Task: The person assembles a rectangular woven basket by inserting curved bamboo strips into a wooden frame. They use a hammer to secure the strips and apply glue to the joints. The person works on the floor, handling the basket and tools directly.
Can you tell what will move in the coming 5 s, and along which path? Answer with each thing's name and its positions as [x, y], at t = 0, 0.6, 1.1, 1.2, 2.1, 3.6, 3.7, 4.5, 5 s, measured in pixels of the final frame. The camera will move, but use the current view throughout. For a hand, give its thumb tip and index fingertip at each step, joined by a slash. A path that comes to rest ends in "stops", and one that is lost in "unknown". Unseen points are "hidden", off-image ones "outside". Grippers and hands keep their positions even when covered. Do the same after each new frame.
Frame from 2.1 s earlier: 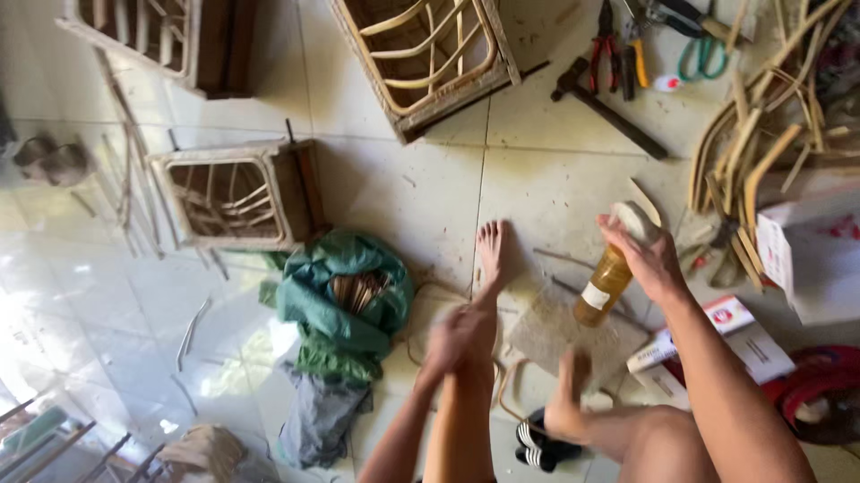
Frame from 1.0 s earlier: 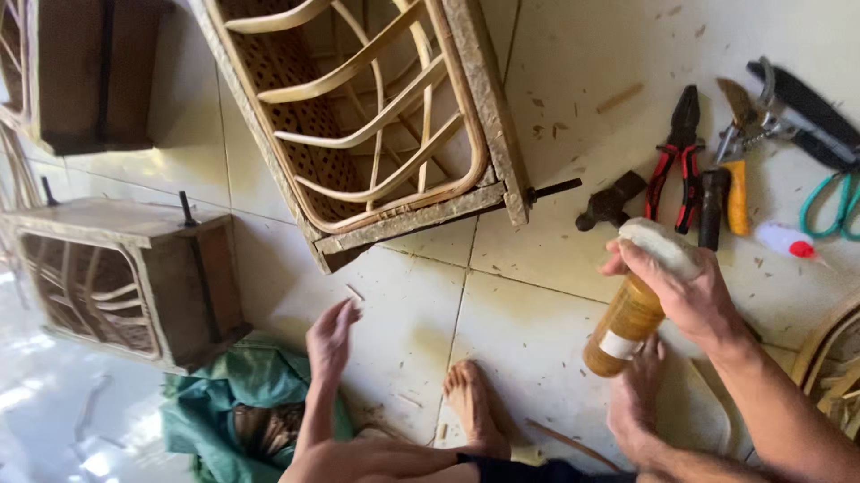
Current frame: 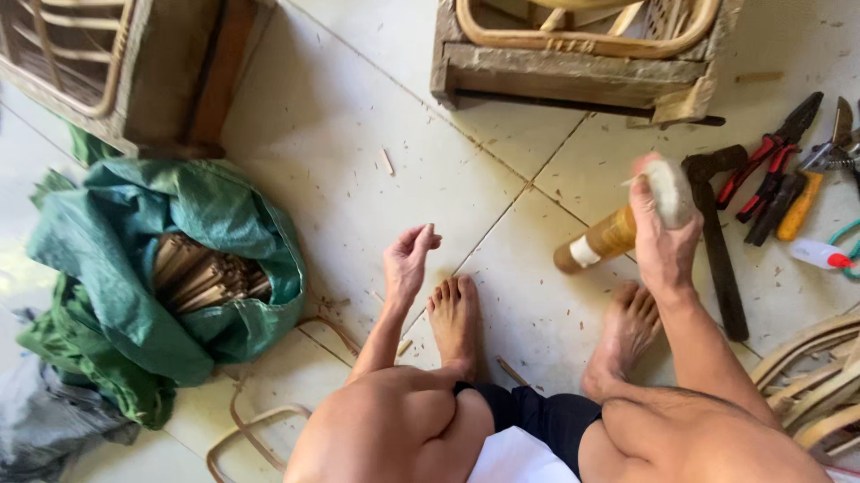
spray bottle of amber liquid: [621, 225] [579, 226] [529, 201] [526, 200] [608, 238] [614, 149] [578, 158] [547, 177] [702, 165]
wooden frame with woven basket: [585, 47] [585, 47] [585, 47] [585, 47] outside outside outside outside [580, 4]
left hand: [429, 231]/[433, 228] [489, 242]/[493, 239] [488, 252]/[494, 249] [488, 252]/[495, 249] [602, 166]/[609, 99] outside outside [495, 69]/[525, 68] [470, 151]/[479, 135]
right hand: [641, 178]/[635, 175] [574, 201]/[585, 181] [513, 180]/[521, 157] [511, 178]/[520, 153] [608, 206]/[616, 183] [613, 120]/[623, 107] [574, 140]/[586, 112] [525, 149]/[535, 130] [592, 169]/[639, 145]

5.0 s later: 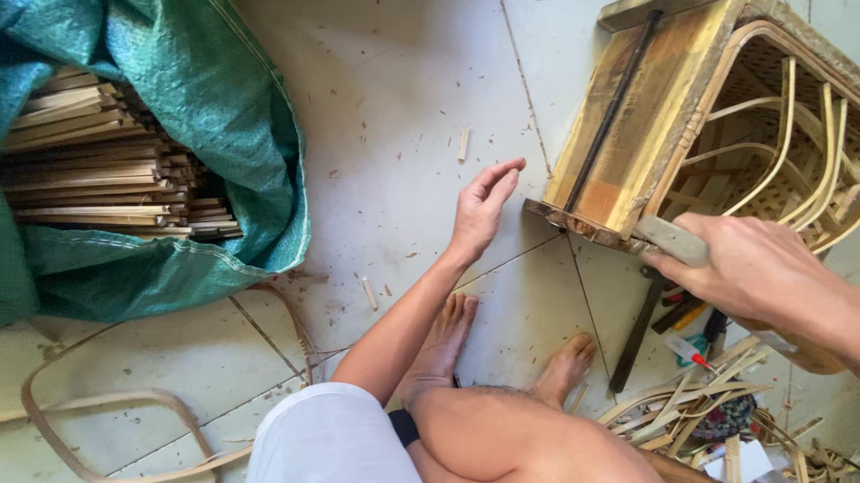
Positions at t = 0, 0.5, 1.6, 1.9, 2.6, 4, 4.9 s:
spray bottle of amber liquid: [752, 309] [741, 225] [805, 227] [557, 322] [516, 299] [484, 351] [497, 378]
wooden frame with woven basket: [719, 134] [731, 130] [734, 158] [716, 224] [663, 264] [598, 283] [587, 267]
left hand: [514, 177]/[522, 164] [562, 166]/[574, 173] [726, 14]/outside [578, 134]/[565, 103] [555, 146]/[566, 154] [491, 190]/[481, 144] [462, 252]/[464, 213]
right hand: [655, 265]/[688, 262] [680, 180]/[694, 159] [844, 166]/[838, 139] [549, 294]/[559, 268] [539, 258]/[533, 252] [476, 334]/[489, 320] [481, 369]/[502, 352]

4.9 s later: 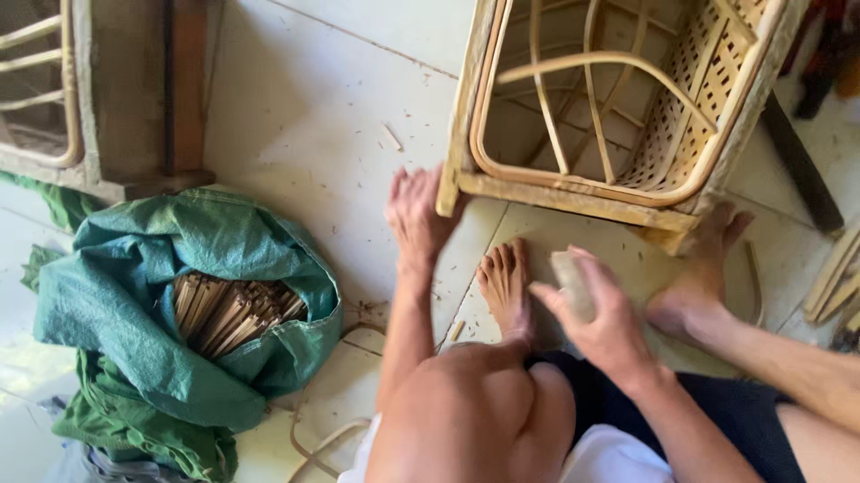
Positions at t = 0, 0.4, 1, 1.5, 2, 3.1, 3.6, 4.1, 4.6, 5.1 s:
spray bottle of amber liquid: [571, 288] [534, 219] outside outside outside outside [753, 70] [750, 159] [815, 155] [779, 242]
wooden frame with woven basket: [618, 101] [606, 23] outside outside outside [547, 18] [569, 3] outside outside outside
left hand: [480, 189]/[448, 158] [387, 111]/[427, 69] outside outside outside outside outside [497, 241]/[468, 174] [520, 186]/[495, 127] outside
right hand: [544, 288]/[563, 259] [498, 220]/[507, 185] outside outside outside outside outside [724, 160]/[720, 111] [778, 150]/[810, 101] [670, 206]/[683, 177]

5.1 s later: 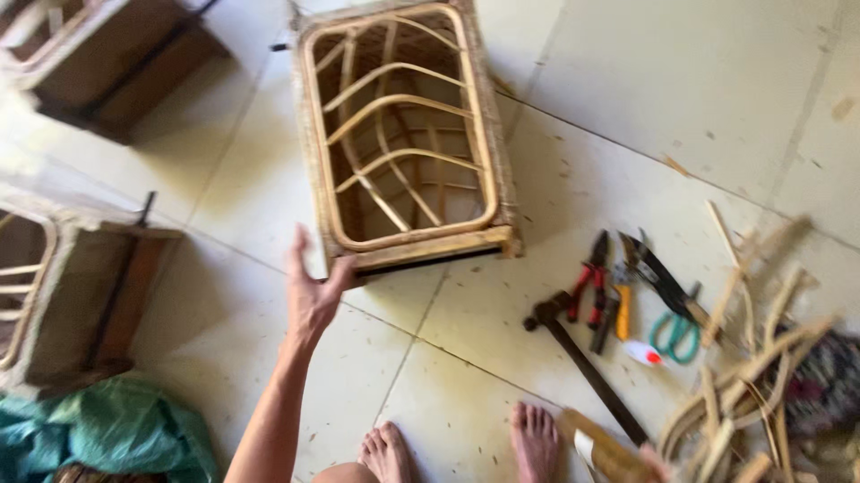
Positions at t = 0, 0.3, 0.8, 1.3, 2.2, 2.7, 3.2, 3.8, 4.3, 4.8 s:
wooden frame with woven basket: [403, 134] [413, 136] [502, 148] [477, 169] [682, 55] hidden hidden hidden [558, 87] [558, 87]
wooden frame with woven basket: [107, 60] [107, 60] [107, 60] [107, 60] [107, 60] [107, 60] [107, 60] [75, 23] [217, 50] [425, 215]
left hand: [360, 263]/[304, 227] [370, 281]/[339, 257] [416, 225]/[421, 202] [343, 157]/[315, 116] [619, 63]/[618, 41] [353, 379]/[354, 379] [286, 243]/[276, 236] [251, 183]/[213, 178] [229, 190]/[214, 184] [416, 337]/[402, 304]
right hand: [528, 410]/[534, 385] [515, 392]/[519, 371] [517, 414]/[523, 384] [531, 365]/[557, 314] [736, 185]/[749, 178] unknown

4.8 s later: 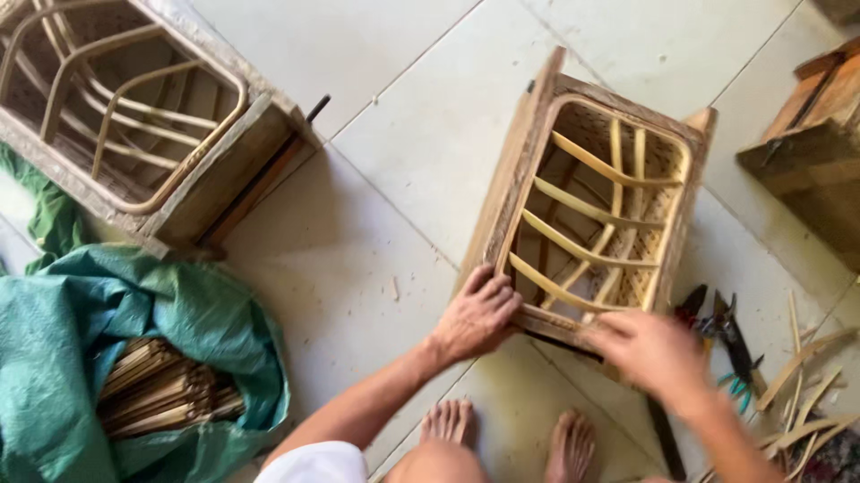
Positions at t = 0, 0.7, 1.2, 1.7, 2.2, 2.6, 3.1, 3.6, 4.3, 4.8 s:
wooden frame with woven basket: [591, 221] [587, 284] [577, 285] [578, 296] [551, 290] [558, 297] [564, 303] [544, 305] [561, 299] [572, 295]
bunch of pale curved bamboo strips: [589, 221] [583, 308] [558, 341] [576, 390] [616, 255] [608, 254] [647, 284] [748, 401] hidden hidden
bunch of brown curved bamboo strips: [558, 248] [558, 248] [558, 248] [558, 248] [558, 248] [558, 248] [558, 248] [558, 248] [558, 248] [528, 294]
left hand: [521, 331]/[519, 296] [485, 262]/[482, 242] [501, 241]/[487, 224] [508, 240]/[474, 198] [505, 196]/[525, 147] [533, 182]/[545, 155] [542, 193]/[548, 147] [531, 199]/[540, 149] [519, 201]/[522, 147] [515, 202]/[488, 150]
right hand: [593, 321]/[603, 296] [508, 286]/[535, 289] [510, 356]/[516, 349] [513, 371]/[517, 371] [576, 241]/[581, 236] [551, 247]/[566, 226] [608, 250]/[612, 247] [761, 357]/[796, 366] [648, 291]/[651, 280] [532, 223]/[539, 210]

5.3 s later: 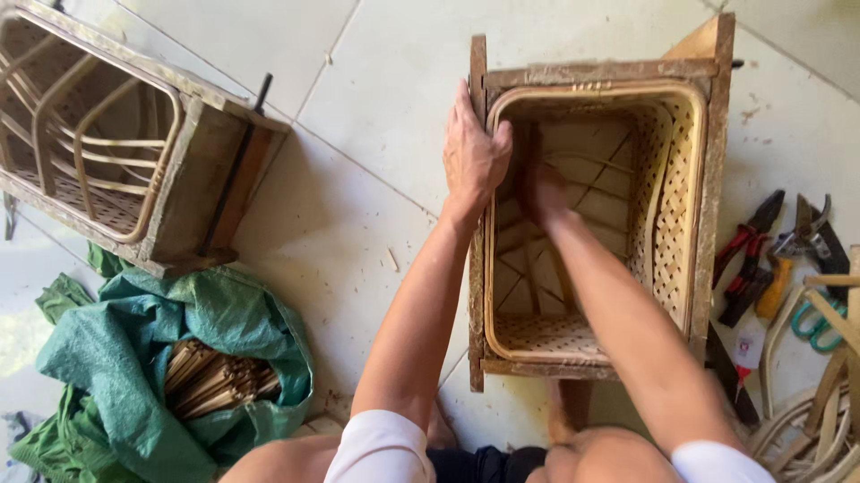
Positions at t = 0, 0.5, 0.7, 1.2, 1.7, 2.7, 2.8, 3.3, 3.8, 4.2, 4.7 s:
wooden frame with woven basket: [595, 221] [612, 235] [623, 243] [644, 278] [655, 266] [576, 231] [580, 223] [587, 223] [657, 45] outside outside
bunch of brown curved bamboo strips: [537, 241] [555, 213] [558, 224] [548, 230] [555, 239] [553, 224] stops
long bent bamboo strip: [658, 188] [658, 188] [658, 188] [658, 188] [658, 188] [621, 202] [708, 407] [753, 238] [819, 14] outside outside
left hand: [508, 120]/[454, 71] [504, 142]/[465, 85] [511, 148]/[463, 77] [521, 175]/[467, 95] [514, 206]/[464, 126] [511, 155]/[442, 125] [515, 197]/[437, 164] [492, 258]/[460, 211] [505, 65]/[479, 16] outside [573, 45]/outside
right hand: [505, 153]/[514, 106] [533, 166]/[534, 107] [531, 178]/[534, 110] [523, 180]/[532, 145] [538, 155]/[554, 138] [711, 207]/[665, 209] outside/[810, 250] [656, 299]/[690, 296] [775, 132]/[803, 147] [754, 34]/[775, 49] [737, 62]/[786, 60]

